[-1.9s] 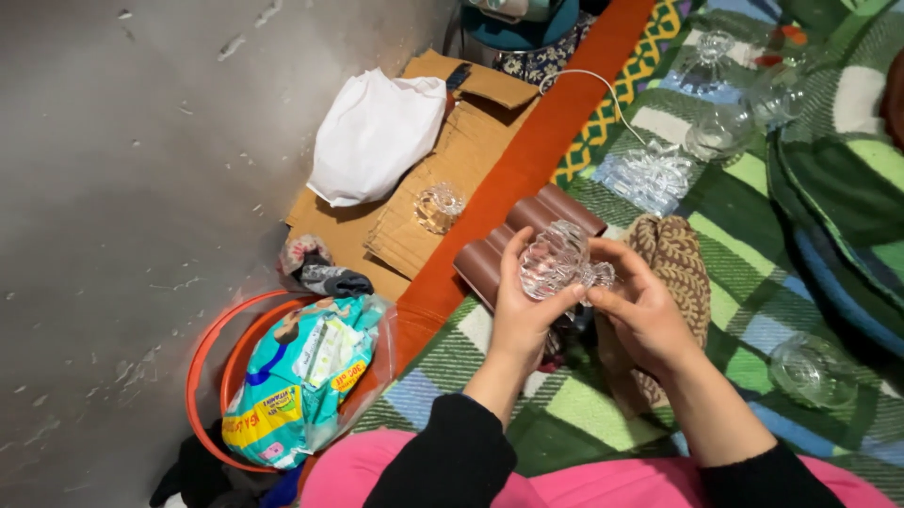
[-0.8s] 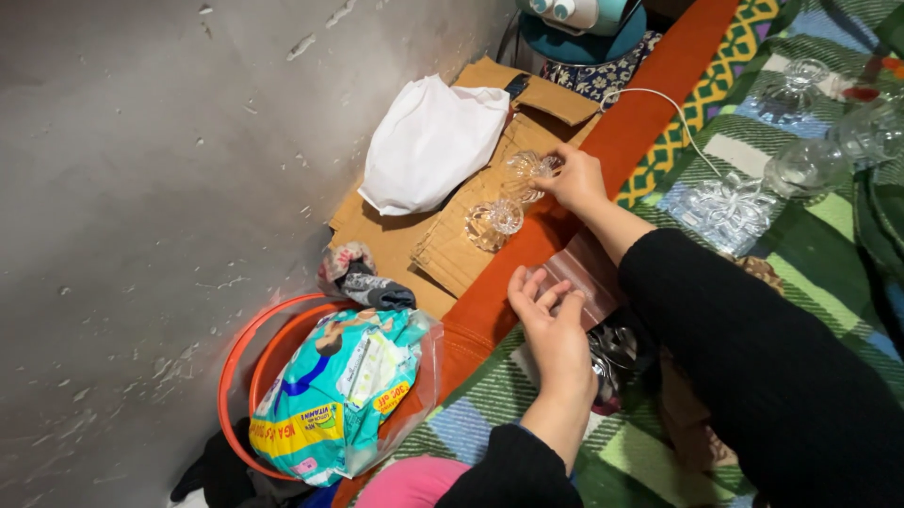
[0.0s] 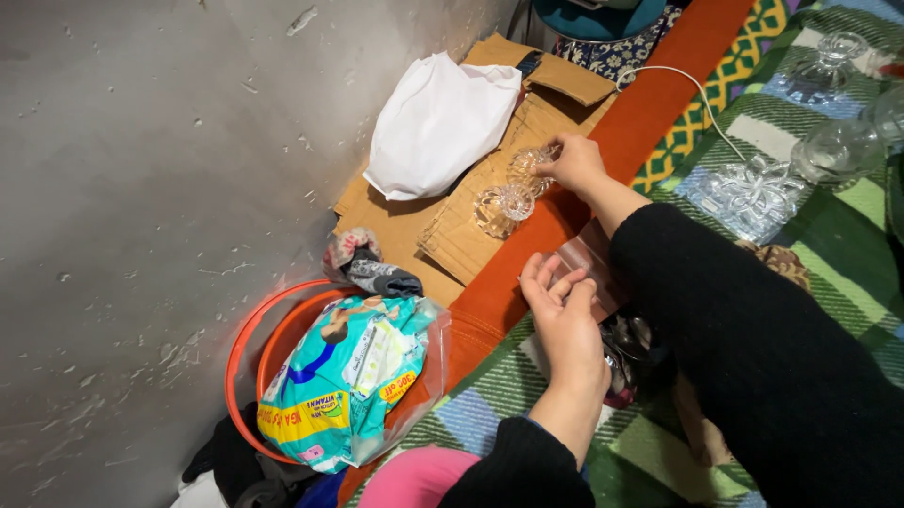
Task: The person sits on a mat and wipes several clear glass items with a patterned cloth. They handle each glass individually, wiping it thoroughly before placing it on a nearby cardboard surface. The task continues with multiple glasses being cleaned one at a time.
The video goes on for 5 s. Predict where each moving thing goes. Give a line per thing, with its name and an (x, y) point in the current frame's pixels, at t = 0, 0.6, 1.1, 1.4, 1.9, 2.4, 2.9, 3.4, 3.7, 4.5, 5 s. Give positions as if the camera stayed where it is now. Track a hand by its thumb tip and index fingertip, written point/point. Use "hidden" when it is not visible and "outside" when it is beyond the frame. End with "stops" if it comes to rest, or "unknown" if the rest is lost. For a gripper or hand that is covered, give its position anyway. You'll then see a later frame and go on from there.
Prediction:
small clear glass bowl: (890, 116) (890, 116) (890, 116) (890, 116) (894, 117) (894, 120) (892, 116) outside outside (622, 285) (638, 299)
brown leaf-patterned cloth: (706, 402) (706, 402) (706, 402) (706, 402) (706, 402) (706, 402) (706, 402) (706, 402) (706, 402) (719, 350) (727, 348)
left hand: (591, 287)/(540, 256) (596, 289)/(543, 259) (639, 304)/(597, 242) (657, 318)/(638, 245) (661, 315)/(645, 249) (660, 316)/(647, 253) (654, 319)/(646, 255) (657, 316)/(647, 251) (653, 310)/(640, 248) (555, 267)/(606, 266) (580, 274)/(629, 261)
right hand: (529, 174)/(544, 148) (530, 170)/(543, 147) (664, 203)/(669, 184) (822, 196)/(827, 182) (893, 136)/(901, 133) (880, 128)/(886, 132) (881, 127)/(888, 122) outside (900, 131)/(903, 124) (706, 288)/(730, 261) (765, 313)/(767, 272)

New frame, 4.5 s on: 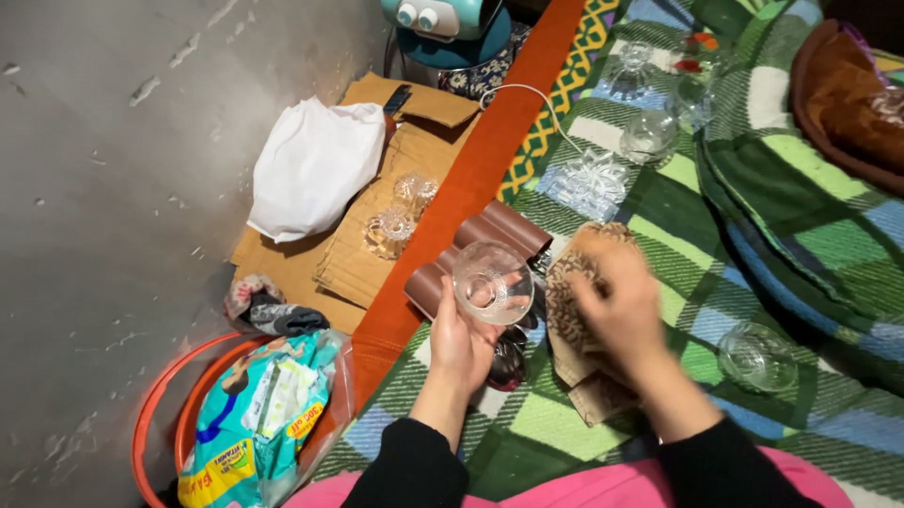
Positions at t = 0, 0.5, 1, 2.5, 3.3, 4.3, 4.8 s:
small clear glass bowl: (493, 282) (502, 292) (501, 291) (504, 288) (519, 288) (513, 283) (508, 280)
brown leaf-patterned cloth: (589, 322) (610, 320) (541, 357) (525, 346) (526, 355) (524, 347) (523, 346)
left hand: (438, 278)/(483, 269) (455, 280)/(497, 260) (477, 288)/(490, 261) (487, 284)/(501, 256) (513, 300)/(495, 253) (502, 295)/(484, 253) (502, 294)/(485, 259)
right hand: (559, 271)/(570, 244) (619, 282)/(619, 247) (524, 347)/(514, 286) (508, 346)/(511, 284) (514, 319)/(515, 269) (509, 320)/(517, 269) (502, 325)/(514, 270)

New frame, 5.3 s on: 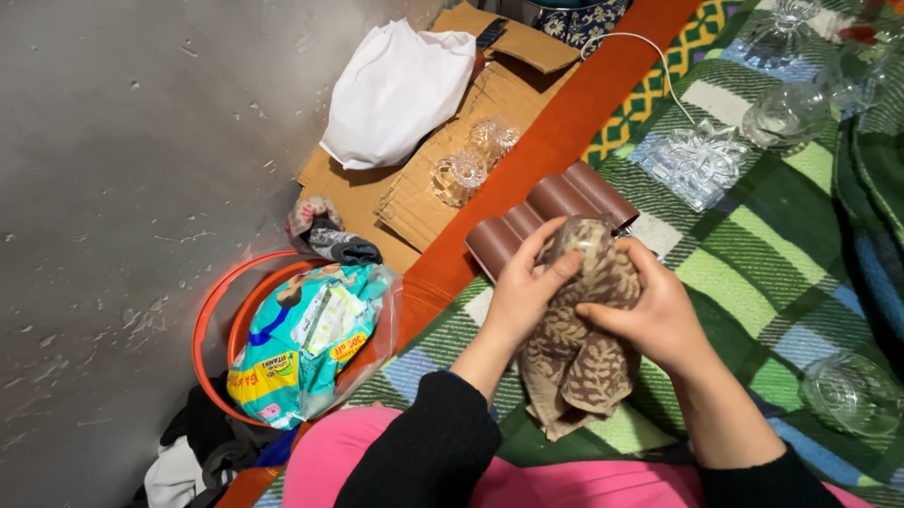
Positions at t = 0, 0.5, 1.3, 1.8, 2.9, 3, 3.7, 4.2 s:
small clear glass bowl: (585, 255) (588, 253) (585, 260) (586, 255) (590, 240) (585, 236) (576, 225) (594, 233)
brown leaf-patterned cloth: (581, 330) (587, 324) (582, 329) (581, 324) (609, 325) (613, 317) (602, 283) (620, 294)
left hand: (580, 257)/(566, 218) (583, 261)/(572, 214) (578, 258)/(573, 216) (566, 253)/(569, 218) (536, 246)/(550, 226) (535, 243)/(545, 225) (554, 245)/(553, 230) (565, 255)/(565, 241)
right hand: (575, 315)/(595, 252) (587, 316)/(599, 245) (576, 325)/(598, 256) (574, 317)/(594, 251) (632, 258)/(633, 226) (638, 251)/(651, 224) (578, 297)/(598, 255) (646, 251)/(667, 213)

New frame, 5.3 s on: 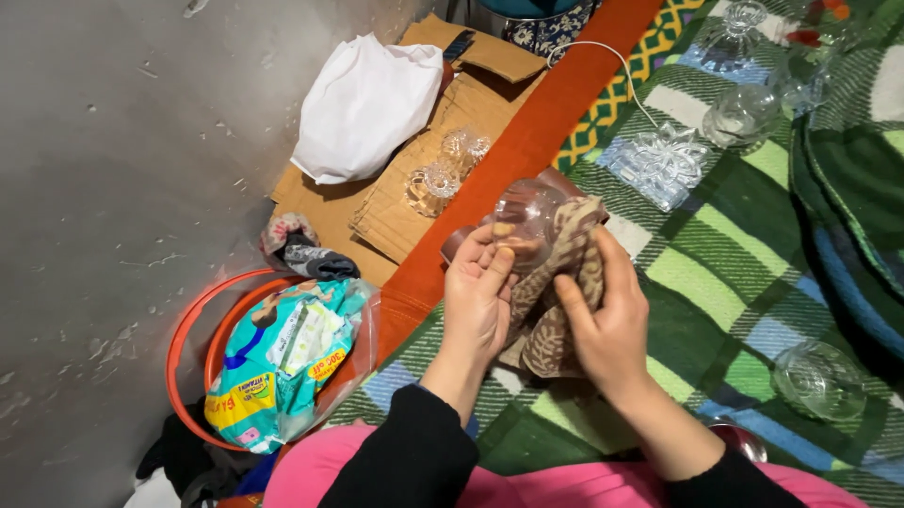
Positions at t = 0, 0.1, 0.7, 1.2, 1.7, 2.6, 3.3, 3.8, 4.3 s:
small clear glass bowl: (527, 220) (536, 221) (553, 236) (538, 222) (567, 243) (574, 252) (551, 227) (580, 251) (570, 243)
brown leaf-patterned cloth: (557, 289) (560, 290) (566, 284) (562, 299) (595, 307) (596, 309) (556, 327) (598, 316) (605, 315)
left hand: (513, 246)/(509, 226) (527, 253)/(525, 232) (526, 259)/(526, 243) (524, 251)/(521, 235) (539, 267)/(540, 248) (563, 282)/(564, 263) (541, 260)/(538, 239) (563, 289)/(572, 276) (534, 274)/(526, 251)
right hand: (555, 278)/(594, 230) (553, 282)/(590, 232) (598, 253)/(625, 213) (559, 277)/(582, 239) (619, 246)/(628, 212) (610, 270)/(609, 242) (550, 292)/(565, 275) (627, 261)/(628, 238) (637, 246)/(630, 232)

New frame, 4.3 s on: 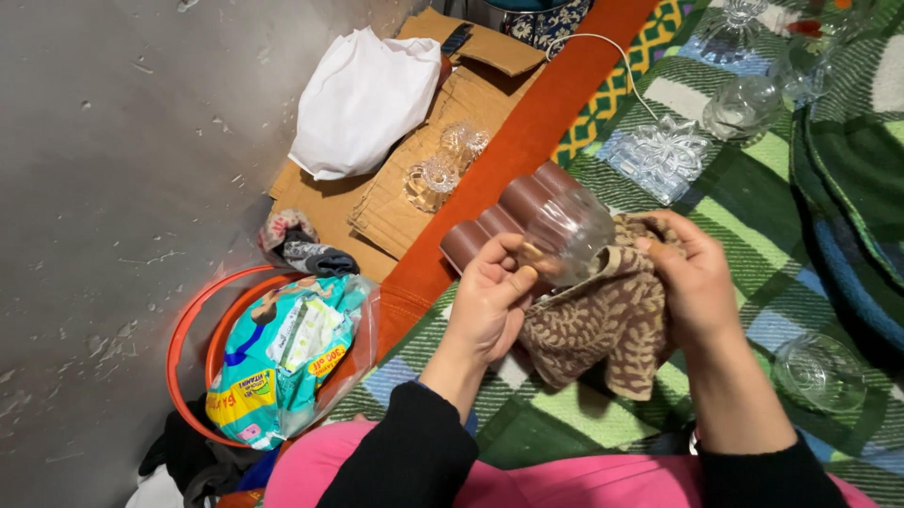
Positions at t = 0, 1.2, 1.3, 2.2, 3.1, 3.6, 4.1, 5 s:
small clear glass bowl: (569, 237) (582, 249) (573, 246) (550, 255) (555, 264) (559, 265) (560, 259) (555, 266)
brown leaf-patterned cloth: (605, 310) (605, 313) (605, 313) (590, 314) (566, 315) (570, 316) stops
left hand: (533, 269)/(524, 246) (540, 277)/(546, 257) (528, 269)/(529, 244) (522, 251)/(546, 217) (552, 267)/(540, 210) (545, 262)/(549, 216) (558, 278)/(538, 210) (531, 262)/(540, 217)
right hand: (638, 240)/(631, 226) (649, 236)/(633, 219) (643, 247)/(623, 204) (598, 269)/(657, 237) (542, 321)/(560, 261) (542, 324)/(568, 250) (551, 305)/(574, 232) (531, 321)/(558, 240)

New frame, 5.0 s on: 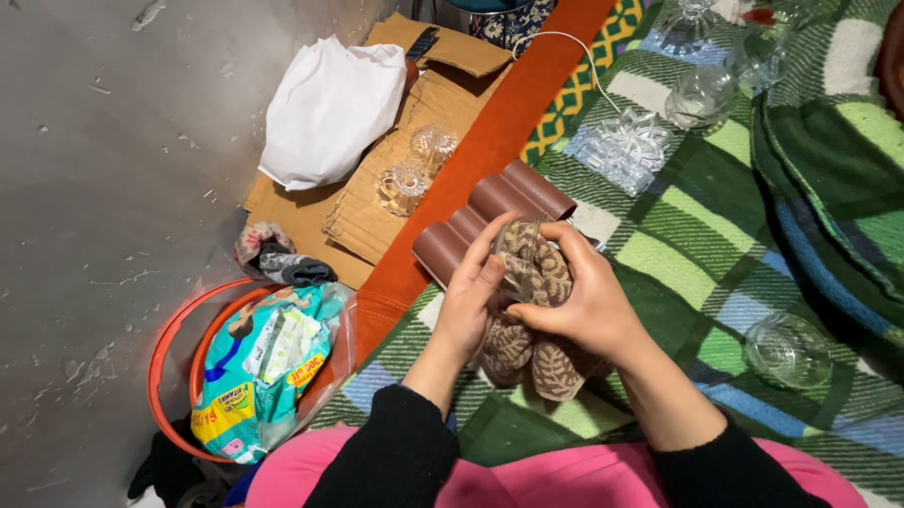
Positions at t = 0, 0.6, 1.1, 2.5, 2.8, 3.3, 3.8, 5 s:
small clear glass bowl: (528, 260) (520, 256) (523, 256) (493, 240) (513, 251) (509, 250) (515, 250) (521, 267)
brown leaf-patterned cloth: (534, 313) (525, 311) (535, 313) (722, 308) (722, 308) (722, 308) (722, 308) (668, 346)
small steel spoon: hidden hidden hidden hidden hidden (691, 153) (631, 193) (596, 219)
left hand: (502, 258)/(511, 213) (497, 255)/(508, 216) (496, 258)/(502, 221) (451, 245)/(472, 214) (473, 253)/(491, 217) (472, 253)/(492, 218) (474, 252)/(495, 216) (504, 268)/(512, 229)
right hand: (508, 315)/(531, 235) (509, 311)/(525, 240) (502, 316)/(527, 234) (662, 201)/(684, 183) (666, 158)/(669, 141) (664, 225)/(656, 199) (629, 254)/(605, 250) (673, 305)/(675, 272)

